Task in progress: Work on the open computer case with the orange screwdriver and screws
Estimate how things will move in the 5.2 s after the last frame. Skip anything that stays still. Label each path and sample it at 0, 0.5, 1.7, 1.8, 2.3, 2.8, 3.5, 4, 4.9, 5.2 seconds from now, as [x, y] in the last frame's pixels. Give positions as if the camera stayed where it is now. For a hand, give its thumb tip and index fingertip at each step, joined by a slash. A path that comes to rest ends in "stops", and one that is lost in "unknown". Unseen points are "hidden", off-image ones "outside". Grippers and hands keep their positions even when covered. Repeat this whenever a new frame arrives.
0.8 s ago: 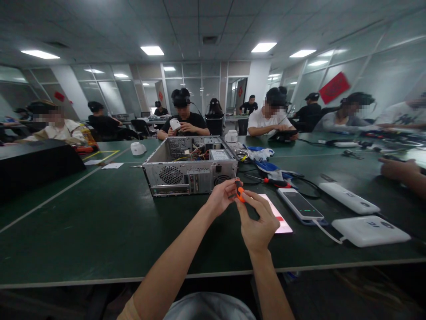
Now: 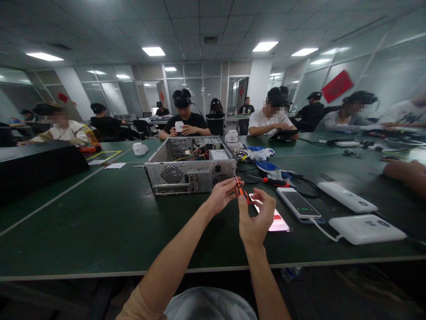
orange and black screwdriver: [240, 189] [242, 189] [240, 190] [239, 190] [238, 192] [237, 191] [234, 197] [240, 191] stops
right hand: [243, 197]/[251, 190] [240, 197]/[244, 189] [237, 197]/[240, 189] [236, 198]/[238, 189] [236, 198]/[235, 188] [234, 196]/[237, 189] [233, 201]/[227, 195] [239, 194]/[241, 191] [240, 192]/[243, 185] [240, 194]/[240, 187]

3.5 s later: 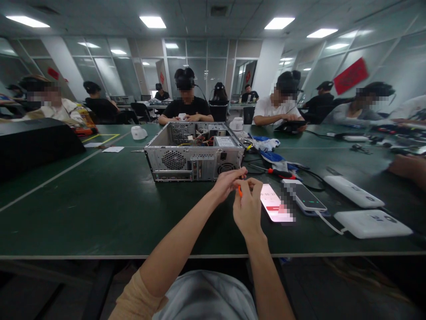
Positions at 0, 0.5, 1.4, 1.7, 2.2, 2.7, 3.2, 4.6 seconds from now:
orange and black screwdriver: [240, 187] [247, 181] [248, 178] [248, 179] [248, 177] [250, 177] [250, 176] [247, 178]
left hand: [245, 168]/[246, 173] [247, 170]/[247, 172] [247, 170]/[247, 171] [246, 169]/[248, 171] [247, 171]/[248, 172] [222, 184]/[225, 183] [229, 196]/[229, 194] [224, 193]/[225, 194]
right hand: [239, 191]/[233, 184] [246, 184]/[247, 180] [248, 181]/[250, 175] [248, 183]/[247, 177] [253, 181]/[251, 177] [249, 177]/[247, 174] [250, 179]/[250, 175] [245, 180]/[249, 176]

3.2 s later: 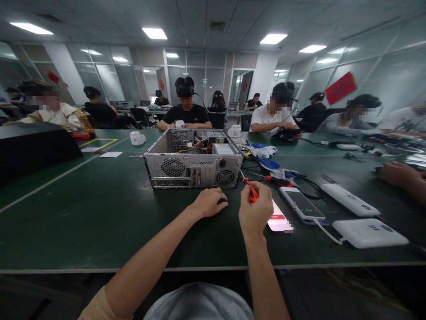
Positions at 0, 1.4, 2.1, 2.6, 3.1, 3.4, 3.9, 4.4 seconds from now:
orange and black screwdriver: [248, 184] [245, 186] [246, 186] [246, 185] [247, 185] [246, 189] [227, 198] [227, 199]
left hand: [227, 204]/[227, 202] [223, 201]/[223, 201] [223, 200]/[223, 200] [224, 200]/[224, 201] [223, 199]/[223, 200] [219, 189]/[220, 192] [214, 178]/[212, 180] [214, 181]/[212, 182]
right hand: [248, 187]/[249, 183] [243, 188]/[247, 184] [245, 187]/[248, 184] [245, 186]/[247, 186] [246, 187]/[248, 186] [246, 190]/[247, 189] [228, 200]/[227, 197] [229, 201]/[228, 199]

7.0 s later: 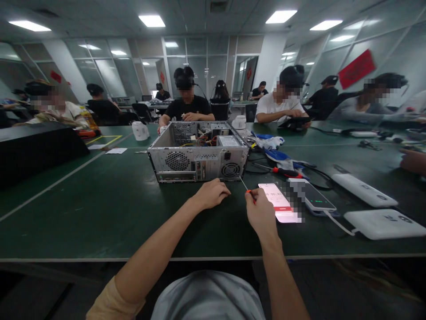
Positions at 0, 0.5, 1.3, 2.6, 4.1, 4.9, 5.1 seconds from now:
left hand: [226, 195]/[230, 196] [219, 194]/[221, 194] [220, 195]/[221, 195] [217, 194]/[220, 193] [218, 194]/[221, 194] [214, 196]/[219, 192] [209, 195]/[220, 189]

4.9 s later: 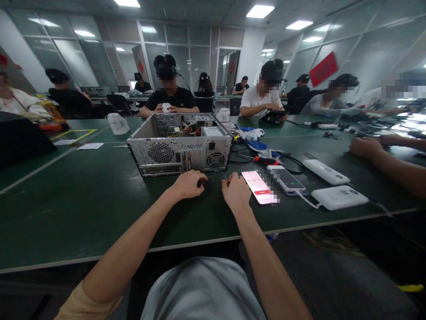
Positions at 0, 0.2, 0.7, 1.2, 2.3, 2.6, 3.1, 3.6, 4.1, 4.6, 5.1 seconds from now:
orange and black screwdriver: [228, 181] [228, 181] [227, 182] [226, 179] [226, 189] [225, 190] [227, 184] stops
left hand: [201, 186]/[206, 182] [197, 185]/[206, 179] [200, 185]/[206, 181] [209, 182]/[212, 179] [216, 183]/[224, 182] [218, 183]/[224, 183] [219, 182]/[228, 178] [217, 180]/[222, 178] [206, 172]/[208, 171] [210, 179]/[203, 181] [206, 185]/[203, 183]
right hand: [225, 181]/[230, 179] [227, 184]/[231, 176] [227, 182]/[230, 179] [228, 179]/[229, 177] [231, 197]/[230, 189] [223, 199]/[228, 189] [231, 190]/[231, 191] [226, 189]/[229, 186] [227, 185]/[231, 185] [228, 186]/[229, 185] [225, 186]/[231, 180]

